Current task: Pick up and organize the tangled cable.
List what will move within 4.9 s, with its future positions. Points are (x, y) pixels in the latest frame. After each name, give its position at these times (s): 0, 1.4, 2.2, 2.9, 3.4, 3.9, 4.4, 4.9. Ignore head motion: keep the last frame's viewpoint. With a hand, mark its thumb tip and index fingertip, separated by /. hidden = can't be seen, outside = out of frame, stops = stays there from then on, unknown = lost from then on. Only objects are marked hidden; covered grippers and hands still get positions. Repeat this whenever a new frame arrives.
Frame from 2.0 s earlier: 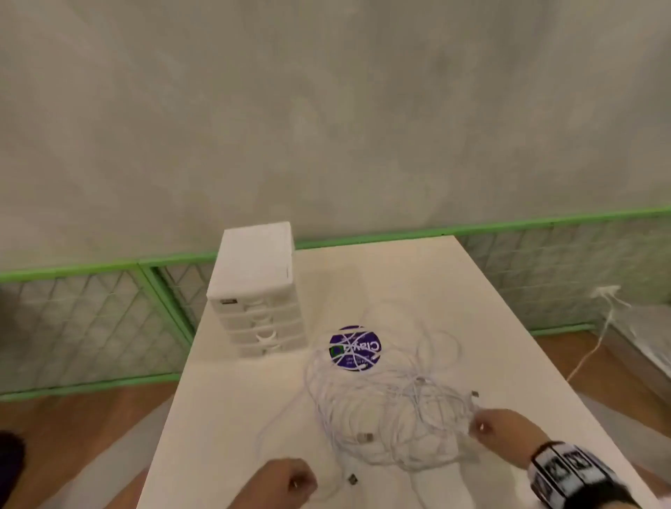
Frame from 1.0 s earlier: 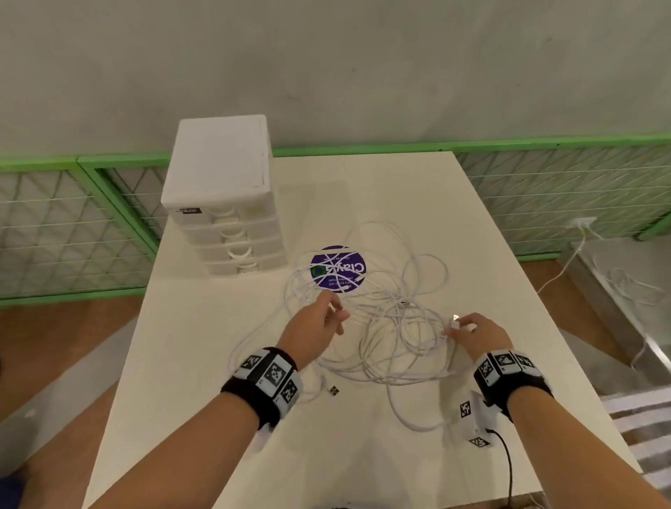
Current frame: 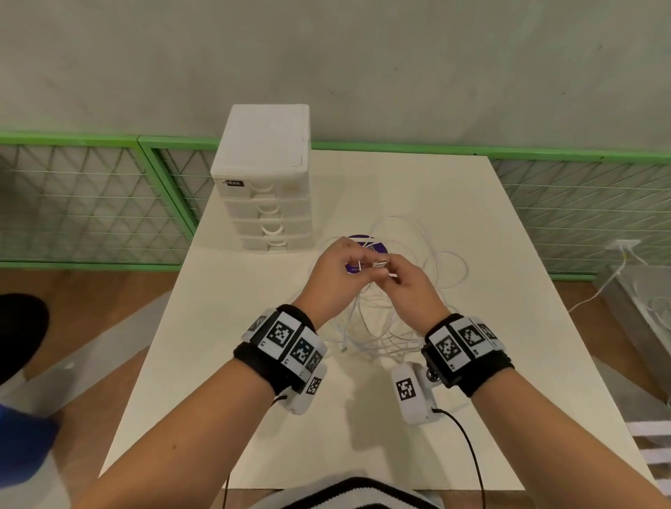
tangled white cable bundle: (380, 320) (388, 306) (389, 298) (400, 320) (395, 319) (397, 314) (393, 290) (424, 286)
left hand: (385, 268)/(385, 254) (361, 251)/(344, 216) (344, 239)/(348, 254) (383, 308)/(368, 320) (355, 265)/(350, 288) (402, 220)/(402, 234) (395, 149)/(402, 183) (420, 148)/(425, 181)
right hand: (374, 270)/(367, 266) (366, 264)/(350, 263) (386, 264)/(384, 267) (435, 304)/(440, 317) (469, 280)/(466, 286) (385, 252)/(387, 248) (368, 274)/(362, 276) (398, 250)/(399, 222)

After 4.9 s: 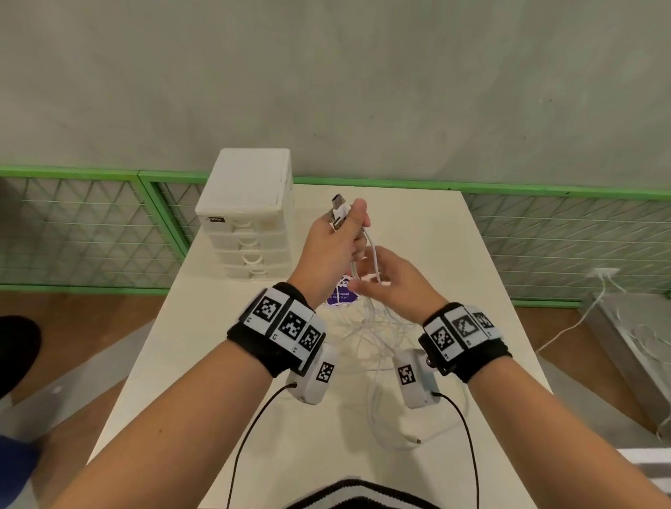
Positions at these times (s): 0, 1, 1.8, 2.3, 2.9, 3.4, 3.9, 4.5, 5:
tangled white cable bundle: (372, 315) (385, 311) (380, 281) (379, 293) (377, 284) (385, 271) (384, 275) stops
left hand: (359, 199)/(364, 226) (368, 226)/(367, 271) (368, 198)/(356, 237) (379, 210)/(366, 249) (372, 183)/(360, 226) (351, 175)/(343, 215) (350, 171)/(343, 209) (374, 183)/(364, 223) (392, 176)/(378, 219)
right hand: (349, 282)/(351, 258) (361, 252)/(365, 243) (364, 258)/(375, 250) (369, 303)/(360, 267) (350, 305)/(345, 300) (363, 302)/(374, 269) (365, 253)/(358, 262) (367, 258)/(360, 242) (372, 247)/(367, 224)

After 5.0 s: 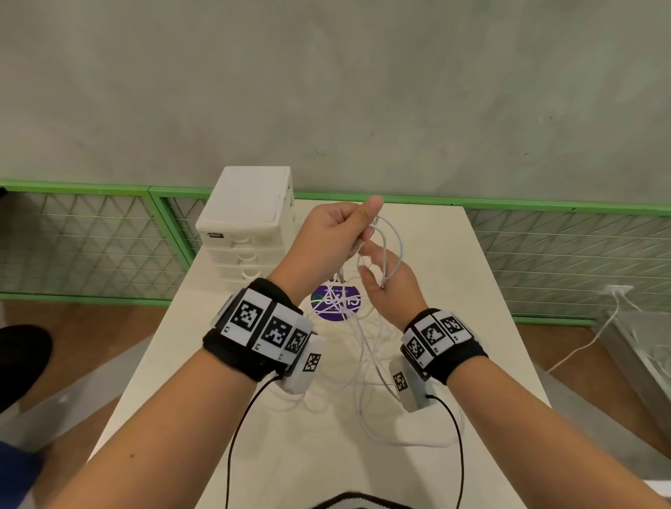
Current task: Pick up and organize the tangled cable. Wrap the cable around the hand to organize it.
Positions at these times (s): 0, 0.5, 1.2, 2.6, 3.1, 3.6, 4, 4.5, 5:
tangled white cable bundle: (367, 294) (380, 294) (395, 285) (354, 290) (382, 306) (374, 289) (368, 280) (366, 278) (363, 263)
left hand: (376, 197)/(362, 238) (352, 199)/(342, 240) (324, 174)/(319, 218) (337, 155)/(359, 188) (371, 258)/(342, 287) (360, 231)/(330, 254) (349, 218)/(325, 237) (365, 250)/(351, 255) (347, 230)/(348, 239)
right hand: (363, 264)/(359, 241) (370, 292)/(372, 240) (375, 307)/(383, 267) (334, 305)/(333, 308) (375, 266)/(366, 260) (371, 241)/(375, 233) (372, 230)/(357, 238) (376, 229)/(368, 224) (351, 257)/(347, 252)

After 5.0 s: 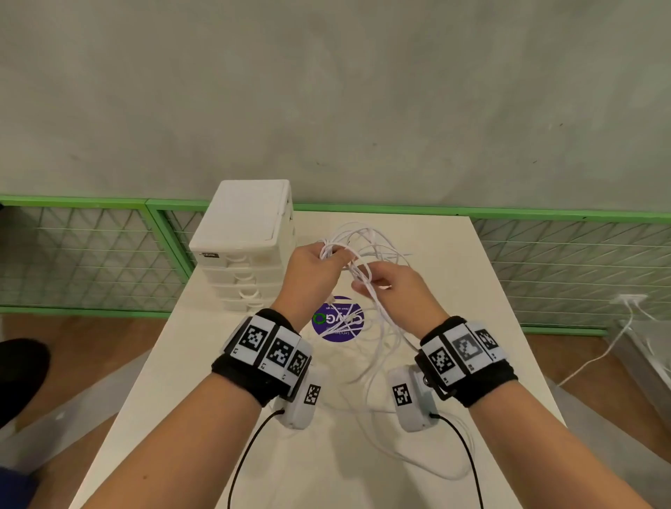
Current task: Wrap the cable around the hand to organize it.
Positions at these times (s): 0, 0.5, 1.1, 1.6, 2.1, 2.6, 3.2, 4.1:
tangled white cable bundle: (367, 289) (365, 293) (359, 294) (353, 314) (347, 318) (356, 322) (348, 321) (357, 321)
left hand: (349, 253)/(350, 264) (341, 247)/(329, 264) (322, 239)/(324, 255) (329, 251)/(316, 275) (337, 271)/(325, 283) (339, 265)/(316, 280) (331, 263)/(304, 287) (342, 269)/(337, 283)
right hand: (354, 282)/(350, 276) (368, 276)/(352, 270) (400, 279)/(389, 274) (361, 294)/(362, 299) (358, 284)/(350, 280) (384, 285)/(377, 283) (369, 290)/(358, 282) (377, 264)/(377, 265)

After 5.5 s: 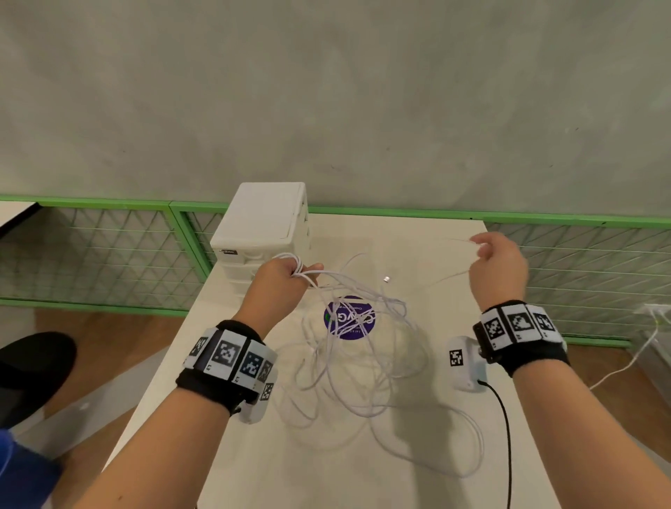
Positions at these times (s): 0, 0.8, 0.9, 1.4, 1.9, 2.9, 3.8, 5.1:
tangled white cable bundle: (354, 325) (354, 327) (359, 327) (385, 312) (373, 319) (366, 318) (372, 322) (364, 341)
left hand: (320, 264)/(306, 286) (363, 237)/(334, 266) (375, 253)/(345, 275) (360, 247)/(324, 270) (333, 239)/(311, 264) (327, 256)/(329, 263) (350, 305)/(338, 300) (334, 313)/(324, 319)
right hand: (493, 258)/(474, 239) (348, 308)/(354, 306) (345, 301)/(356, 303) (411, 272)/(422, 266) (395, 274)/(389, 298) (378, 282)/(362, 277) (399, 294)/(371, 280) (444, 273)/(444, 273)

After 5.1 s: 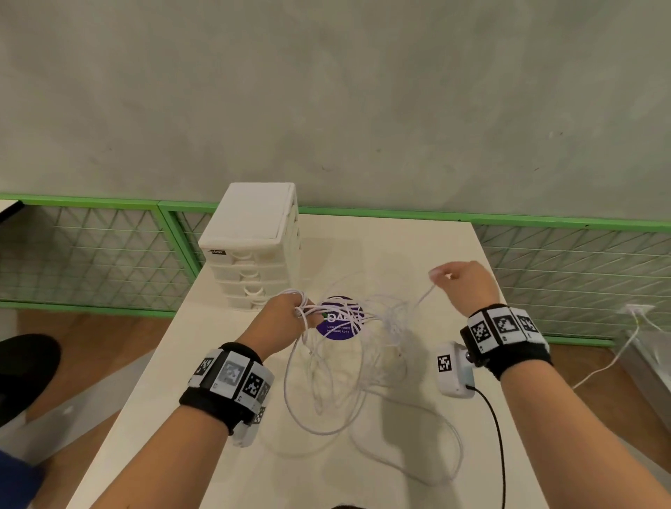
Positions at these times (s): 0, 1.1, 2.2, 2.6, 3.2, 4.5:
tangled white cable bundle: (351, 341) (348, 341) (372, 287) (357, 297) (362, 287) (372, 286)
left hand: (322, 313)/(312, 319) (312, 294)/(290, 306) (330, 243)/(309, 259) (344, 244)/(343, 254) (332, 238)/(328, 250) (331, 279)/(321, 288)
right hand: (431, 274)/(431, 274) (461, 238)/(460, 238) (378, 293)/(394, 260) (348, 304)/(353, 294) (370, 327)/(375, 314) (404, 227)/(405, 228)

